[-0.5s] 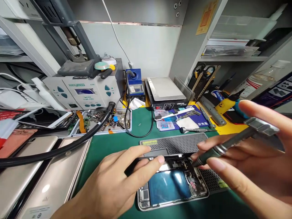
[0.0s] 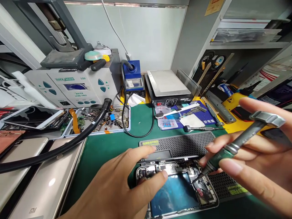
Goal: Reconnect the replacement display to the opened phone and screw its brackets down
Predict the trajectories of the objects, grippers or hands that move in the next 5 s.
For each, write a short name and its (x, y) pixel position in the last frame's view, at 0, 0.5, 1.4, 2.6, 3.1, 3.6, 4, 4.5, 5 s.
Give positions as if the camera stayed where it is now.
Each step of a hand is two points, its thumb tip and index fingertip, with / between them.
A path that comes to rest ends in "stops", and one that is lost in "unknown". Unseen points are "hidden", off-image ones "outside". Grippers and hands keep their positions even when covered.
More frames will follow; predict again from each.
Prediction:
silver and green precision screwdriver: (237, 145) (241, 146) (242, 147) hidden hidden (220, 136) stops
right hand: (223, 157)/(244, 102) (220, 157)/(248, 104) (219, 157)/(251, 105) unknown

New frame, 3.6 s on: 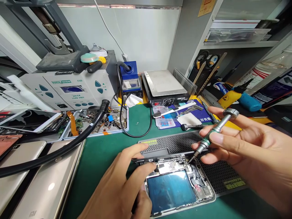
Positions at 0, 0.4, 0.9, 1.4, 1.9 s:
left hand: (133, 181)/(152, 169) (143, 185)/(163, 170) unknown
right hand: (210, 139)/(226, 146) (209, 142)/(232, 154) (210, 141)/(239, 159) (208, 140)/(240, 159) (209, 137)/(226, 148)

